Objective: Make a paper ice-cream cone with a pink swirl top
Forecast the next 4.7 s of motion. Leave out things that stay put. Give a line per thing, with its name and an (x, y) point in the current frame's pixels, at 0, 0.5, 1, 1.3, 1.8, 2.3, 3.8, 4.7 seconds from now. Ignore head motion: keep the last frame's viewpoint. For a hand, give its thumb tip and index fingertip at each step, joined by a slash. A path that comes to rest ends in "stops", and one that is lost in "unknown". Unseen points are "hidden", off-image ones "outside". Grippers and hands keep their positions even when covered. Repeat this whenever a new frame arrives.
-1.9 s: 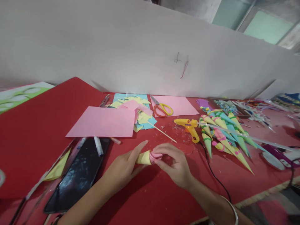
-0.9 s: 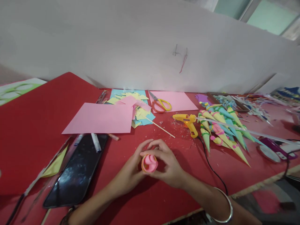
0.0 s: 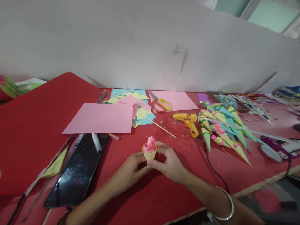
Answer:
yellow paper cone with pink swirl top: (150, 151) (148, 146) (141, 156) (142, 156) (143, 156) (141, 153) (146, 153) (157, 154)
left hand: (155, 164)/(153, 172) (134, 147)/(138, 135) (133, 145)/(142, 142) (134, 146)/(142, 143) (135, 146)/(143, 145) (131, 148)/(137, 145) (152, 164)/(150, 167) (153, 165)/(147, 171)
right hand: (146, 163)/(144, 158) (146, 161)/(147, 163) (142, 169)/(154, 170) (143, 170)/(156, 171) (143, 170)/(157, 170) (147, 163)/(149, 167) (144, 171)/(152, 180) (154, 156)/(155, 134)

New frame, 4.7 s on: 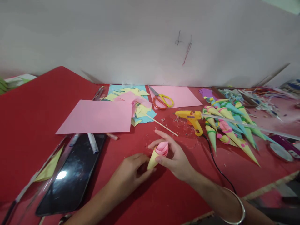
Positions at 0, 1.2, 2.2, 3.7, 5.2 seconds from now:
yellow paper cone with pink swirl top: (158, 155) (164, 151) (160, 156) (156, 153) (163, 172)
left hand: (154, 166)/(148, 173) (91, 153)/(91, 136) (156, 165)/(156, 164) (157, 167)/(157, 165) (156, 177)/(153, 185)
right hand: (155, 159)/(156, 133) (158, 155)/(155, 149) (152, 171)/(148, 158) (152, 166)/(147, 154) (146, 195)/(157, 181)

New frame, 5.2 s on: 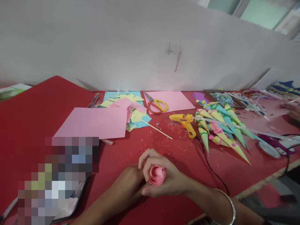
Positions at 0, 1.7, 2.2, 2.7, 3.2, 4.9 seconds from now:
yellow paper cone with pink swirl top: (157, 176) (159, 163) (161, 162) (161, 163) (160, 159) (154, 173)
left hand: (151, 182)/(148, 190) (118, 165)/(124, 157) (118, 168)/(113, 155) (90, 154)/(77, 137) (156, 180)/(155, 161) unknown
right hand: (139, 199)/(150, 185) (149, 170)/(153, 171) (151, 167)/(154, 169) (151, 167)/(153, 169) (151, 162)/(149, 162) (146, 194)/(139, 184)

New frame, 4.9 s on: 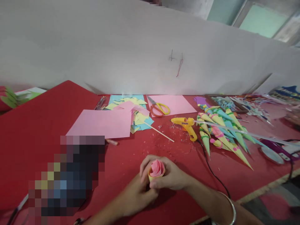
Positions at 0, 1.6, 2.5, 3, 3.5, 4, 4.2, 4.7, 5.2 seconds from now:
yellow paper cone with pink swirl top: (156, 172) (156, 154) (153, 156) (150, 165) stops
small plastic bag of pink clay: hidden hidden (130, 112) (143, 134) (144, 151) (138, 152) (138, 153) (141, 157) (143, 163)
pink paper sheet: (102, 124) hidden (104, 112) (107, 114) stops
right hand: (149, 191)/(143, 182) (152, 158)/(155, 137) (152, 158)/(153, 138) (157, 146)/(157, 132) (152, 158)/(150, 140) (154, 157)/(148, 143) (154, 160)/(145, 152) (150, 170)/(138, 154) (149, 178)/(135, 163)

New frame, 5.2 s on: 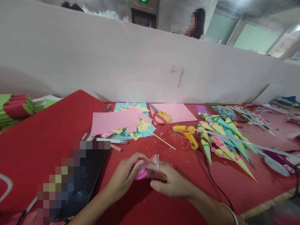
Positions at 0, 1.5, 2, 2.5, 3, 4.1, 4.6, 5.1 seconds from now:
small plastic bag of pink clay: (147, 169) (126, 146) (134, 152) (140, 160) (138, 157) (135, 153) stops
small lump of pink clay: hidden (165, 146) (162, 156) (160, 154) (156, 158) hidden hidden hidden
left hand: (143, 161)/(147, 165) (118, 140)/(123, 143) (127, 144)/(130, 149) (134, 150)/(136, 156) (132, 149)/(134, 154) unknown
right hand: (152, 184)/(139, 169) (165, 149)/(164, 150) (158, 160)/(156, 156) (159, 157)/(155, 150) (156, 159)/(159, 157) (124, 205)/(133, 154) outside/(106, 168) (107, 222)/(127, 151)

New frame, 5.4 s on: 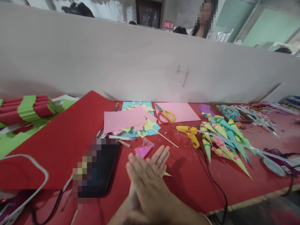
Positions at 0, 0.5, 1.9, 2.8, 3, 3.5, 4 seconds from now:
yellow paper cone with pink swirl top: (167, 174) (167, 174) (156, 169) (154, 170) (156, 171) (158, 171) (153, 166)
small lump of pink clay: hidden hidden (139, 163) (148, 169) (149, 168) (152, 171) (158, 161)
right hand: (122, 219)/(129, 165) (140, 193)/(146, 154) (156, 175)/(158, 156) (147, 175)/(141, 167) (148, 173)/(143, 169) (150, 175)/(147, 175) (159, 168)/(154, 162)

